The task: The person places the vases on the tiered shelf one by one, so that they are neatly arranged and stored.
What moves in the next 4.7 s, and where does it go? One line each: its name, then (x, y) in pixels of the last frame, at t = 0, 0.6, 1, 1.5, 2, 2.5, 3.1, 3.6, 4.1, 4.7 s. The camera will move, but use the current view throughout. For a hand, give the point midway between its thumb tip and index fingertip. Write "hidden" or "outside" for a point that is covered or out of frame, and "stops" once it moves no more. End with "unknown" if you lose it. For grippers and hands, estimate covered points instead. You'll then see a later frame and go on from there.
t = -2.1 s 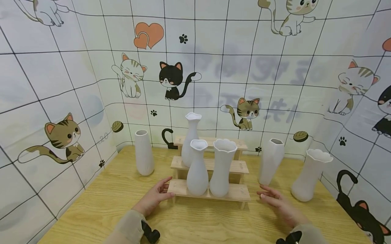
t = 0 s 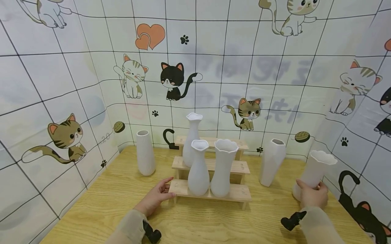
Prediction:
white vase with scalloped rim: (313, 176) (313, 176) (307, 175) (294, 167) (276, 155) (262, 148) (250, 143) (242, 141) (237, 139) (234, 137)
right hand: (312, 178) (311, 179) (305, 178) (289, 173) (272, 159) (260, 153) (248, 149) (240, 148) (236, 148) (234, 146)

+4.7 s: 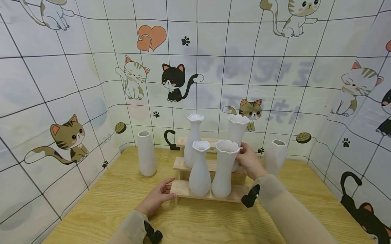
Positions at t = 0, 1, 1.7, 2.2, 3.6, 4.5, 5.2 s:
right hand: (235, 147) (233, 148) (234, 149) (244, 155) (281, 167) (275, 164) (275, 163)

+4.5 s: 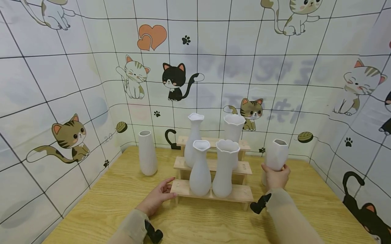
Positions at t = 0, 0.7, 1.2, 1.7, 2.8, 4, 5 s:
white faceted vase: (274, 162) (275, 161) (275, 150) (277, 133) (253, 117) (242, 114) (239, 112)
right hand: (276, 163) (276, 163) (278, 153) (279, 135) (256, 118) (246, 117) (244, 118)

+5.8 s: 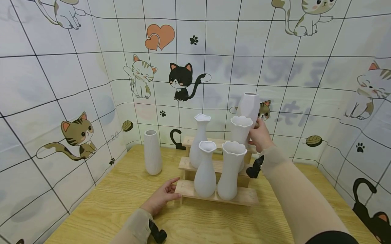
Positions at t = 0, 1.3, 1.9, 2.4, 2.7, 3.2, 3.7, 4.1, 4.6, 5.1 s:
left hand: (183, 186) (183, 186) (183, 186) (183, 186) (181, 185) (171, 179) (151, 167) (144, 161) (149, 156) (154, 153)
right hand: (250, 121) (268, 155) (257, 184) (254, 195) (254, 195) stops

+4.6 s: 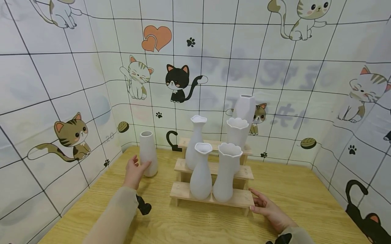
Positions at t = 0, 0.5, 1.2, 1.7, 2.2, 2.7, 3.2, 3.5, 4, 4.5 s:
white ribbed tapered vase: (148, 154) (149, 153) (148, 154) (148, 154) (145, 155) (144, 147) (149, 139) (155, 133) (163, 125) (169, 118)
left hand: (145, 158) (149, 155) (151, 154) (150, 155) (147, 155) (146, 148) (152, 140) (158, 134) (166, 126) (172, 119)

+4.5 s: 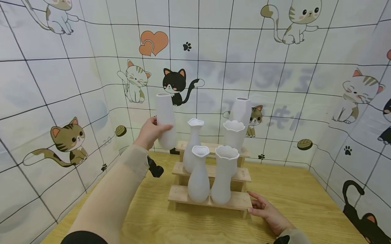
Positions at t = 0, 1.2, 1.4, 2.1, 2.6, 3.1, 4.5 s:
white ribbed tapered vase: (166, 121) (182, 119) (184, 119) (189, 119) stops
left hand: (169, 123) (185, 120) (187, 121) (190, 123) (191, 123) (191, 123) (184, 130)

